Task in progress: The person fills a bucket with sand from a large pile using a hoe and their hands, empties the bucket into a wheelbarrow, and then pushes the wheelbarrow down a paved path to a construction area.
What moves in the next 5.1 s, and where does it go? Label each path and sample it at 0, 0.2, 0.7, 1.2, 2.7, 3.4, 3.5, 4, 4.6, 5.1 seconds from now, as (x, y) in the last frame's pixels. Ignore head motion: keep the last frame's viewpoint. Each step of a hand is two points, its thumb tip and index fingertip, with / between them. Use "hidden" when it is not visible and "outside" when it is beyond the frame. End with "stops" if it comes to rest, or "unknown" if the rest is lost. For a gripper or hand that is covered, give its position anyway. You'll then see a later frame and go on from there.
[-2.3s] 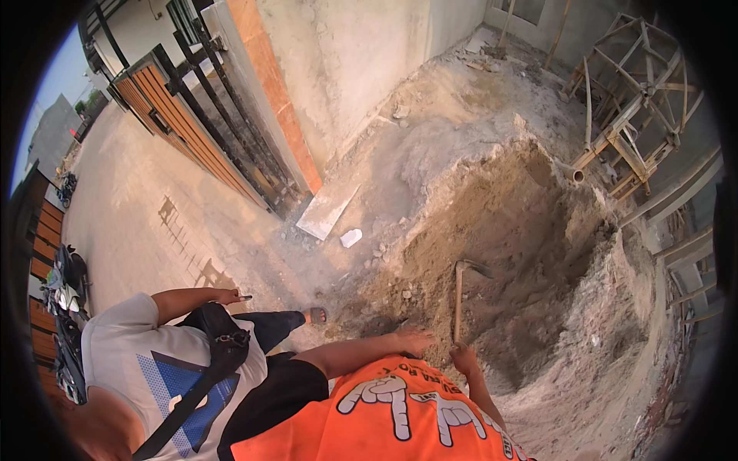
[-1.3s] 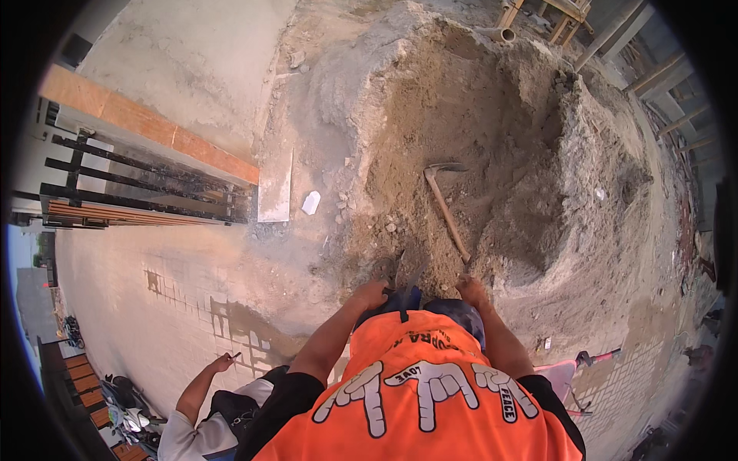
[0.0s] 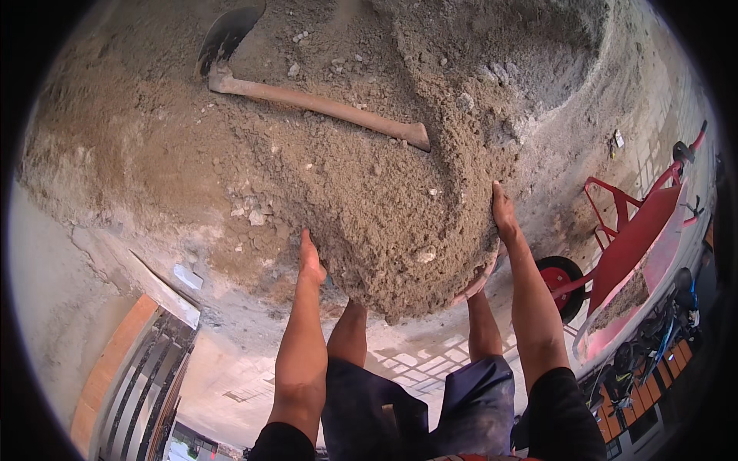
red plastic scoop-shaped bucket: (406, 248) (416, 244) (414, 240) (430, 270) (614, 363) (632, 412) (629, 416) (645, 417) (401, 347) (310, 285)
left hand: (303, 225)/(319, 226) (312, 221)/(317, 231) (323, 226)/(321, 233) (345, 268)/(342, 262) (617, 322)/(614, 324) (634, 371)/(630, 373) (633, 378)/(630, 382) (609, 394)/(601, 383) (369, 349)/(375, 345) (318, 306)/(323, 306)
right hand: (492, 182)/(485, 193) (502, 192)/(495, 199) (499, 223)/(480, 222) (499, 272)/(482, 267) (585, 370)/(584, 364) (619, 412)/(621, 406) (618, 411)/(618, 404) (657, 409)/(656, 394) (495, 252)/(507, 258) (393, 179)/(401, 147)

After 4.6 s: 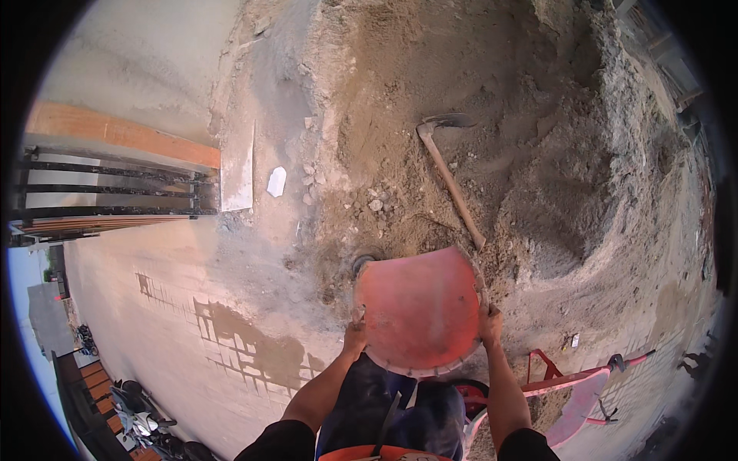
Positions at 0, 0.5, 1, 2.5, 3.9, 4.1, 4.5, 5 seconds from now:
wooden-handled hoe: (446, 175) (446, 175) (442, 161) (336, 170) (395, 226) (319, 117) (342, 156) (400, 230)
red plastic scoop-shaped bucket: (420, 310) (393, 267) (395, 274) stops
left hand: (366, 320)/(365, 324) (351, 276)/(348, 280) (365, 264)/(350, 258) (386, 211)/(378, 210) (417, 263)/(414, 268) (338, 133)/(322, 136) (353, 165)/(341, 166) (427, 259)/(424, 260)
right hand: (483, 302)/(483, 313) (456, 248)/(471, 238) (465, 221)/(473, 216) (407, 282)/(413, 249) (406, 344)/(426, 321) (348, 225)/(363, 197) (361, 215)/(371, 194) (433, 345)/(446, 317)

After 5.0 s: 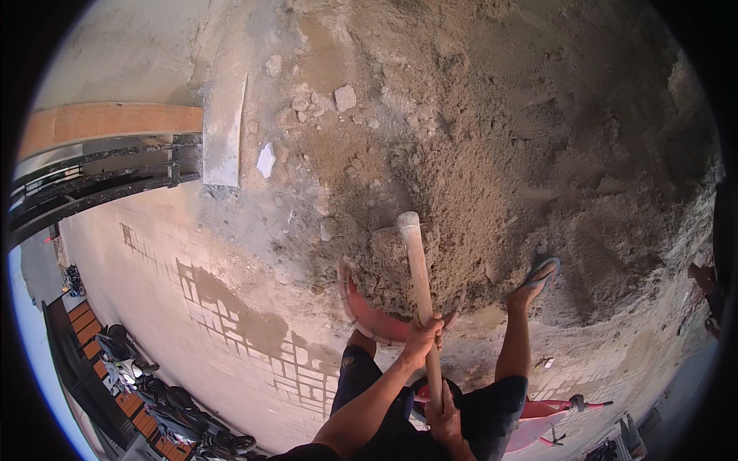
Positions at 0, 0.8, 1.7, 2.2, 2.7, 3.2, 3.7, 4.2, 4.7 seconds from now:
wooden-handled hoe: (422, 294) (413, 239) (404, 317) (470, 191) (428, 205) (392, 317) (455, 180) (417, 257) (416, 350)
left hand: (442, 322)/(438, 317) (429, 264)/(418, 253) (373, 365)/(373, 352) (417, 346)/(416, 342) (460, 293)/(462, 295) (358, 423)/(356, 423) (381, 312)/(369, 291) (381, 360)/(369, 346) (330, 426)/(324, 415)
right hand: (427, 408)/(446, 382) (409, 335)/(421, 310) (398, 306)/(389, 303) (456, 238)/(491, 212) (431, 247)/(447, 220) (360, 354)/(375, 343) (415, 193)/(437, 180) (392, 292)/(423, 269) (390, 358)/(399, 353)

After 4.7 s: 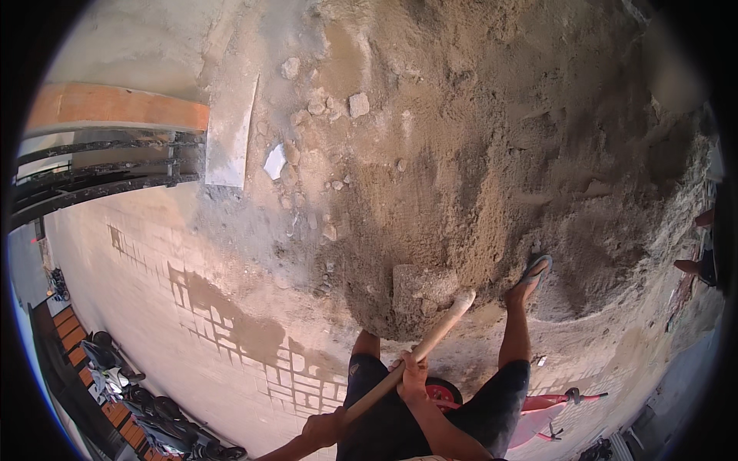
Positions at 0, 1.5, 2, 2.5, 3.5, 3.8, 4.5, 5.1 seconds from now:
wooden-handled hoe: (424, 346) (523, 225) stops
red plastic scoop-shaped bucket: hidden hidden hidden (403, 302) (388, 298) (398, 306) (434, 400) (465, 436)
left hand: (346, 427)/(338, 417) (364, 262)/(357, 241) (376, 281)/(359, 260) (346, 264)/(351, 270) (339, 269)/(335, 268) (353, 281)/(353, 277) (464, 391)/(453, 378) (518, 417)/(512, 419)
right hand: (403, 353)/(411, 349) (483, 269)/(493, 249) (450, 302)/(469, 293) (471, 301)/(467, 300) (454, 312)/(447, 309) (451, 334)/(443, 325) (444, 441)/(441, 430) outside

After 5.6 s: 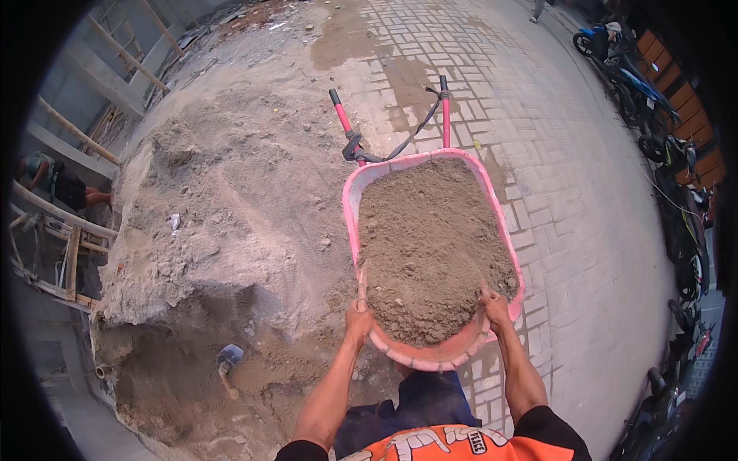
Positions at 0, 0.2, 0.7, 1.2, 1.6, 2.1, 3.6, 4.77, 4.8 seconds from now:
wooden-handled hoe: (226, 373) (226, 373) (226, 373) (226, 373) (226, 373) (231, 383) (178, 448) (204, 444) (209, 444)
red plastic scoop-shaped bucket: (424, 320) (442, 310) (465, 335) (475, 341) (355, 390) (265, 422) stops
left hand: (371, 312)/(367, 303) (377, 300)/(376, 291) (388, 335)/(389, 335) (390, 373)/(391, 371) (347, 446)/(350, 441) (294, 458)/outside (193, 443)/(196, 443) (207, 443)/(210, 440) (210, 439)/(214, 437)
right hand: (481, 299)/(477, 295) (500, 284)/(496, 279) (527, 319)/(523, 322) (548, 317)/(535, 311) (325, 381)/(321, 374) (241, 389)/(228, 382) (189, 453)/(179, 446) (207, 454)/(198, 448) (212, 448)/(203, 443)

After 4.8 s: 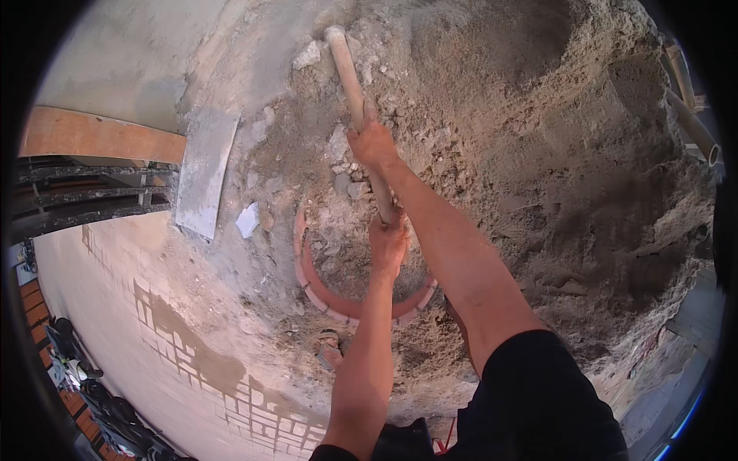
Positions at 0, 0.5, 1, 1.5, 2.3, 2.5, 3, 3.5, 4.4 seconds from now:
wooden-handled hoe: (359, 109) (386, 256) (445, 94) (396, 251) (293, 171) (317, 227) (367, 293) (374, 203) (530, 293)
left hand: (403, 196)/(403, 210) (412, 377)/(403, 371) (461, 229)/(455, 226) (402, 376)/(395, 365) (391, 228)/(395, 231) (418, 306)/(423, 303) (432, 415)/(433, 413) (430, 279)/(433, 290) (380, 378)/(384, 379)
right hand: (351, 128)/(371, 100) (380, 323)/(403, 290) (435, 116)/(465, 81) (381, 294)/(411, 258) (321, 189)/(305, 158) (347, 260)/(335, 217) (386, 383)/(398, 344) (381, 227)/(385, 184) (533, 338)/(537, 308)

